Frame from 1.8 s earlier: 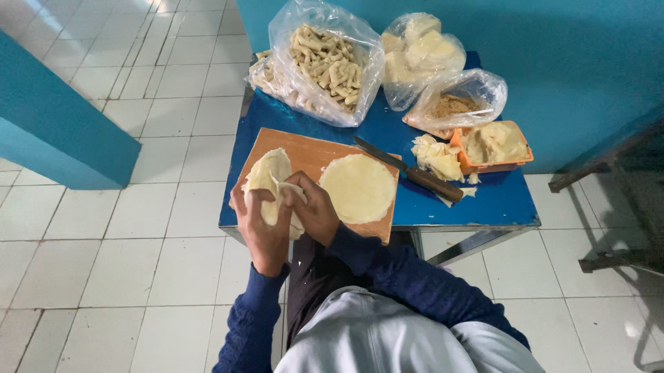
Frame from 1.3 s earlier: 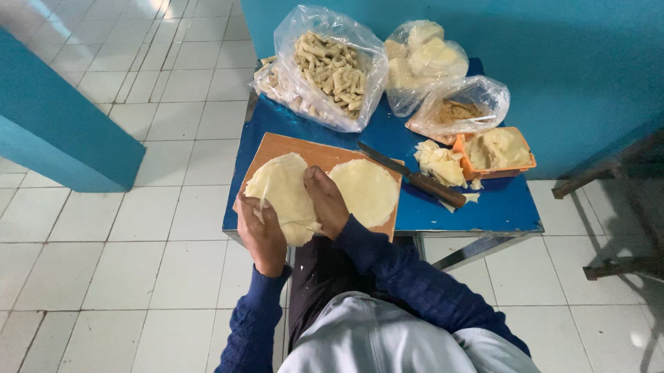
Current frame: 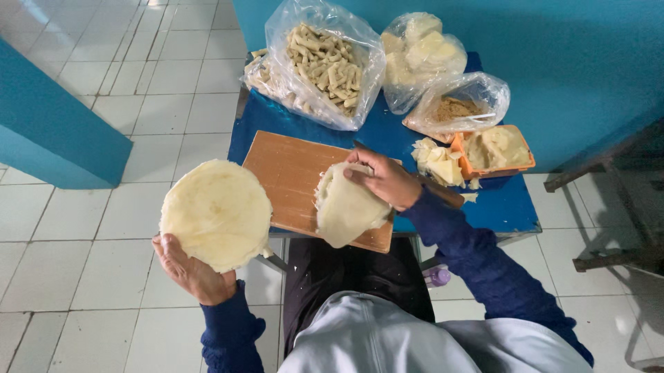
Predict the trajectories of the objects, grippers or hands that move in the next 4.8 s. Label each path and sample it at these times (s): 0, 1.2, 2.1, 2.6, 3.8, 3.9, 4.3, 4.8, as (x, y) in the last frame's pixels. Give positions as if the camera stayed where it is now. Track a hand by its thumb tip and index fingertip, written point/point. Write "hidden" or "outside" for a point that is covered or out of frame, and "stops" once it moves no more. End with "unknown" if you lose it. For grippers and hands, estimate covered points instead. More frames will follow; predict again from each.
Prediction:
stack of round pastry wrappers: (216, 214) (286, 173) (276, 196) (253, 205) (268, 206) (267, 203) (269, 200) (276, 191)
thin round pastry wrapper: (349, 205) (369, 207) (369, 207) hidden hidden hidden hidden hidden
thin round pastry wrapper: hidden (293, 178) (344, 158) (357, 183) (361, 191) stops
left hand: (166, 236)/(177, 231) (275, 188)/(282, 177) (232, 209)/(234, 187) (215, 216)/(220, 199) (258, 209)/(251, 190) (265, 209)/(256, 192) (269, 207)/(259, 196) (291, 214)/(285, 206)
right hand: (345, 173)/(349, 168) (302, 174)/(303, 173) (367, 125)/(367, 133) (362, 153)/(355, 156) (297, 215)/(301, 196) (284, 215)/(290, 201) (291, 213)/(293, 206) (299, 204)/(296, 201)

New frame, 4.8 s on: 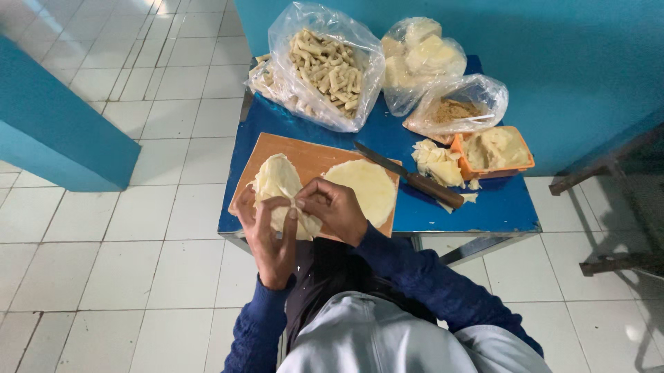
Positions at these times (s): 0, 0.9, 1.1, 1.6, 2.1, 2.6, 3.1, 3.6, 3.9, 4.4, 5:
stack of round pastry wrappers: (278, 192) (283, 196) (283, 198) (282, 196) (281, 190) (232, 199) (251, 209) (252, 212) (267, 206) (277, 203) (272, 209)
thin round pastry wrapper: hidden hidden hidden hidden (295, 192) (346, 178) (353, 201) (353, 197) (362, 190) stops
thin round pastry wrapper: hidden hidden hidden hidden hidden hidden hidden hidden hidden (286, 204) (333, 180)
left hand: (293, 213)/(287, 205) (271, 219)/(271, 215) (288, 210)/(271, 213) (282, 212)/(255, 196) (277, 211)/(253, 202) (203, 220)/(173, 205) (224, 214)/(227, 195) (220, 220)/(219, 197) (251, 213)/(243, 196) (259, 209)/(251, 195) (227, 211)/(235, 187)
right hand: (301, 204)/(298, 202) (313, 189)/(309, 192) (310, 193)/(303, 193) (293, 190)/(296, 187) (299, 172)/(295, 174) (365, 144)/(366, 150) (346, 165)/(354, 165) (352, 171)/(351, 160) (289, 216)/(296, 193) (298, 187)/(292, 186) (344, 149)/(342, 144)

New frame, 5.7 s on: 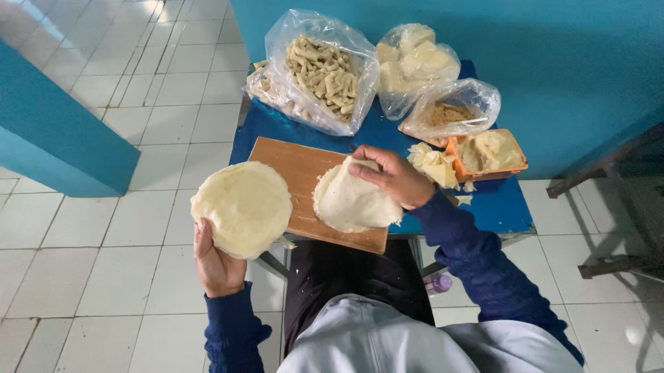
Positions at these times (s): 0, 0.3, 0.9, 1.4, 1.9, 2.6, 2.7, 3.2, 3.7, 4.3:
stack of round pastry wrappers: (243, 208) (247, 209) (246, 208) (266, 186) (280, 173) (295, 171) (295, 175) (294, 182) (229, 205) (221, 220)
thin round pastry wrapper: hidden hidden hidden hidden hidden (302, 176) (304, 176) (314, 183) (407, 162) (351, 201)
left hand: (203, 221)/(207, 198) (205, 221)/(209, 197) (205, 221)/(208, 197) (243, 207)/(239, 190) (272, 194)/(263, 181) (292, 184)/(277, 175) (285, 184)/(276, 174) (278, 195)/(270, 185) (193, 225)/(182, 204) (189, 239)/(175, 218)
right hand: (351, 170)/(354, 172) (339, 174)/(336, 165) (351, 175)/(349, 162) (284, 218)/(285, 190) (290, 187)/(293, 181) (313, 178)/(311, 177) (322, 165)/(320, 165) (317, 165)/(306, 160) (403, 147)/(397, 132) (338, 180)/(338, 170)

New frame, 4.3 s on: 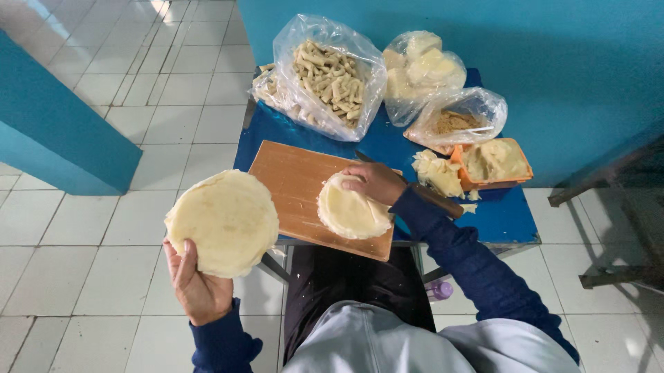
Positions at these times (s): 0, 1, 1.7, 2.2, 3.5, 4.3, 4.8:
stack of round pastry wrappers: (223, 223) (245, 217) (250, 216) (255, 217) (276, 200) (287, 203) (291, 203)
left hand: (191, 241)/(177, 219) (214, 231)/(205, 218) (221, 231)/(213, 216) (226, 230)/(218, 216) (263, 220)/(258, 202) (297, 211)/(277, 199) (304, 216)/(282, 203)
right hand: (341, 185)/(341, 174) (339, 220)/(343, 217) (333, 214)/(337, 212) (330, 220)/(337, 216) (282, 236)/(287, 214) (315, 207)/(306, 203) (309, 216)/(303, 217)

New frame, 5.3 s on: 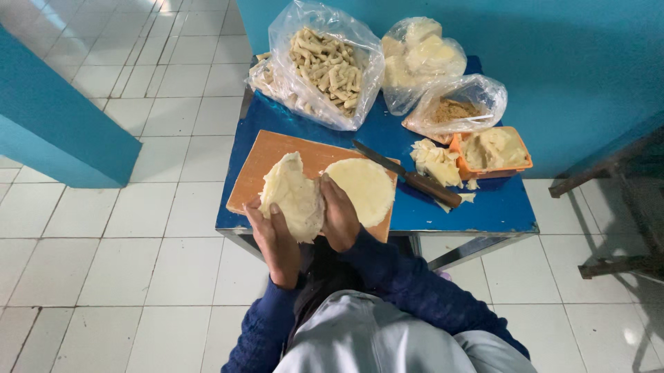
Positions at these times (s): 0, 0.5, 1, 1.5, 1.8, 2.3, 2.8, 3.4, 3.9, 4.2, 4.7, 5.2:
stack of round pastry wrappers: (290, 197) (290, 203) (228, 204) (237, 207) (242, 208) (272, 172) (300, 180) (283, 197) (231, 208) (236, 212) (242, 209) (247, 210)
thin round pastry wrapper: (299, 199) (305, 201) (378, 173) (354, 194) (350, 196) (358, 200) (358, 200) (358, 200) hidden hidden hidden hidden
thin round pastry wrapper: hidden hidden hidden hidden hidden hidden (321, 174) (353, 163) (363, 204) (353, 199) (351, 197) (353, 192)
left hand: (272, 206)/(265, 199) (260, 216)/(261, 205) (186, 230)/(184, 213) (199, 224)/(198, 213) (204, 222)/(204, 214) (250, 195)/(253, 181) (292, 186)/(283, 161) (258, 206)/(248, 181) (202, 221)/(201, 195) (206, 222)/(202, 197) (214, 221)/(209, 196) (218, 221)/(209, 197)
right hand: (322, 179)/(307, 184) (309, 174)/(309, 173) (375, 141)/(377, 139) (342, 170)/(349, 163) (344, 174)/(347, 164) (278, 210)/(281, 187) (330, 152)/(328, 158) (376, 137)/(374, 129) (360, 178)/(361, 177) (348, 173)/(347, 167) (346, 171)/(344, 166) (326, 200)/(328, 198)

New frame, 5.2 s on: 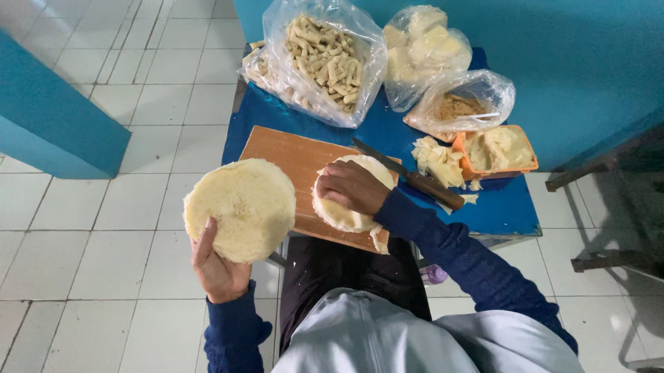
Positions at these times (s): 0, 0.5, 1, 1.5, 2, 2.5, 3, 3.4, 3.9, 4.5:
stack of round pastry wrappers: (241, 209) (240, 207) (299, 184) (311, 161) (317, 165) (326, 172) (327, 172) (327, 176) (330, 160) (332, 165)
thin round pastry wrapper: (353, 194) (356, 220) stops
left hand: (211, 222)/(201, 196) (210, 221)/(202, 194) (255, 196)/(277, 169) (280, 181)/(291, 151) (316, 188)/(291, 154) (318, 192)/(301, 156) (321, 191)/(299, 160) (319, 195)/(300, 160) (315, 198)/(313, 176) (324, 180)/(320, 179)
right hand: (323, 198)/(325, 196) (360, 225)/(341, 190) (346, 186)/(338, 163) (318, 184)/(321, 175) (330, 187)/(327, 180) (335, 183)/(333, 182) (333, 185)/(334, 183) (334, 183)/(333, 180) (325, 201)/(334, 167) (349, 178)/(352, 173)

